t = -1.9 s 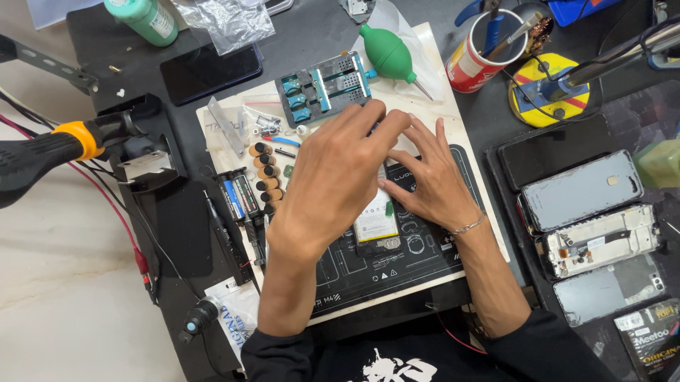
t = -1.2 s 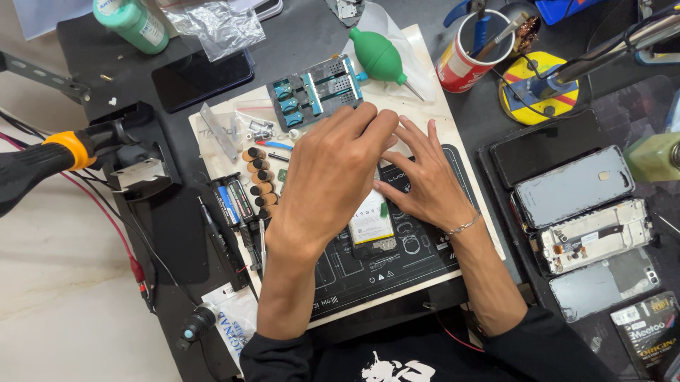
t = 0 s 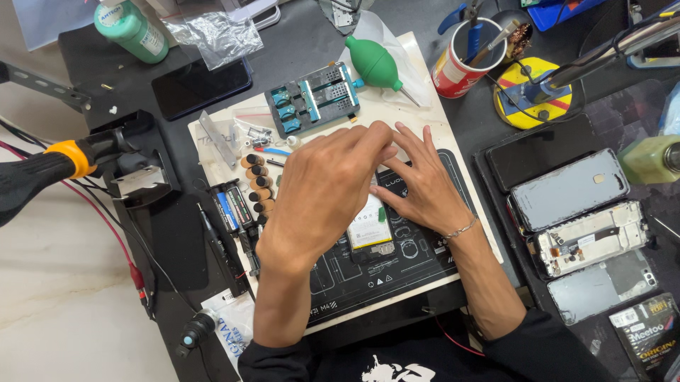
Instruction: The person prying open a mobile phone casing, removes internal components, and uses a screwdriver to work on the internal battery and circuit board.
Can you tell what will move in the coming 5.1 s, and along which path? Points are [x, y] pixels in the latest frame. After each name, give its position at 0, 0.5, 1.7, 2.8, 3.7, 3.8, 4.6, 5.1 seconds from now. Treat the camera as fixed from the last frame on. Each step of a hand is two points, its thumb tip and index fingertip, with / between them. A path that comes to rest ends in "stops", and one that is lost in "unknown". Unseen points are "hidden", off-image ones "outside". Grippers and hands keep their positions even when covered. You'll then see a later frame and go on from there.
left hand: [390, 147]/[376, 145] [370, 160]/[388, 142] [379, 152]/[368, 144] [363, 158]/[366, 143] [347, 173]/[365, 147] [354, 163]/[361, 142] [357, 175]/[365, 148] [350, 170]/[358, 145]

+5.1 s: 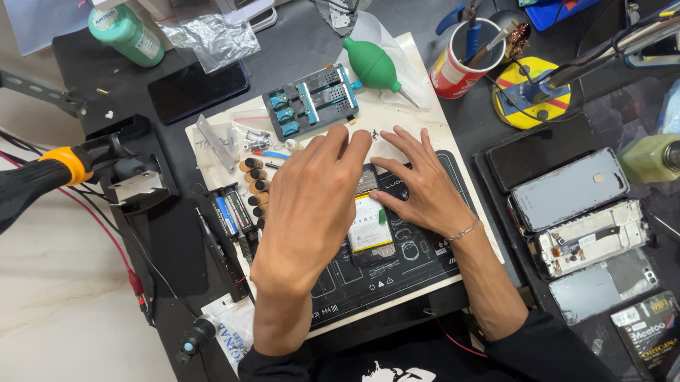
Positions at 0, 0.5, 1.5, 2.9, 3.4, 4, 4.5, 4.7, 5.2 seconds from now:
small precision screwdriver: hidden hidden [352, 148] [317, 154] [319, 155] [331, 164] [340, 171] [344, 169] hidden
left hand: [348, 174]/[355, 149] [352, 150]/[343, 140] [331, 148]/[338, 129] [298, 148]/[289, 127] [300, 147]/[291, 125] [321, 158]/[316, 141] [332, 153]/[326, 140] [336, 151]/[330, 138] [351, 162]/[346, 156]
right hand: [372, 198]/[372, 163] [373, 198]/[373, 162] [369, 193]/[371, 151] [364, 187]/[361, 154] [362, 185]/[357, 149] [372, 195]/[367, 165] [373, 197]/[371, 168] [373, 199]/[372, 168] [378, 204]/[372, 170]

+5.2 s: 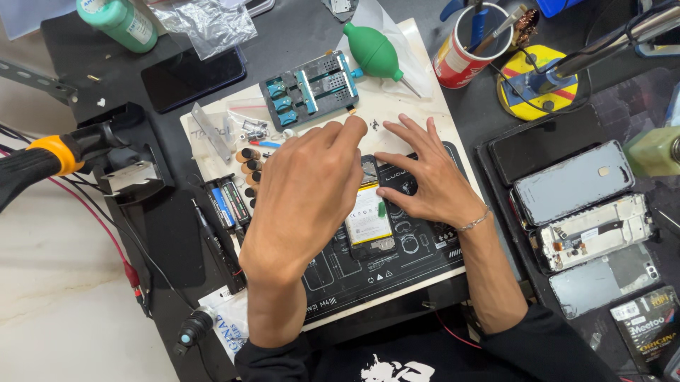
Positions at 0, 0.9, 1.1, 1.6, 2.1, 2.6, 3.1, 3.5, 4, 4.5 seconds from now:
left hand: [353, 150]/[348, 144] [360, 158]/[360, 142] [364, 160]/[361, 145] [363, 161]/[364, 139] [367, 171]/[398, 137] [380, 175]/[403, 135] [378, 177]/[402, 123] [376, 178]/[397, 134] [372, 180]/[402, 135] [385, 175]/[408, 143]

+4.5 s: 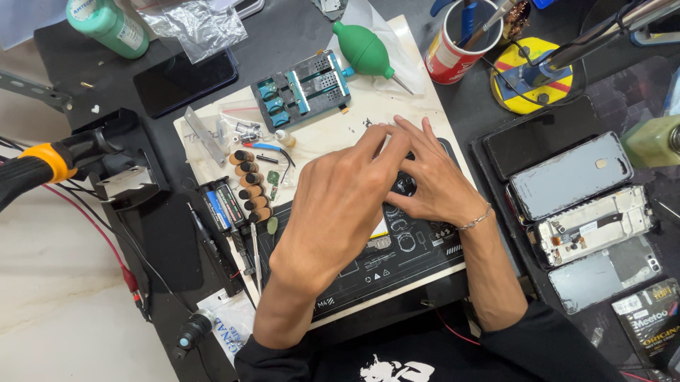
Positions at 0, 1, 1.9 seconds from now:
left hand: [372, 176]/[393, 143] [375, 179]/[397, 133] [374, 183]/[389, 156]

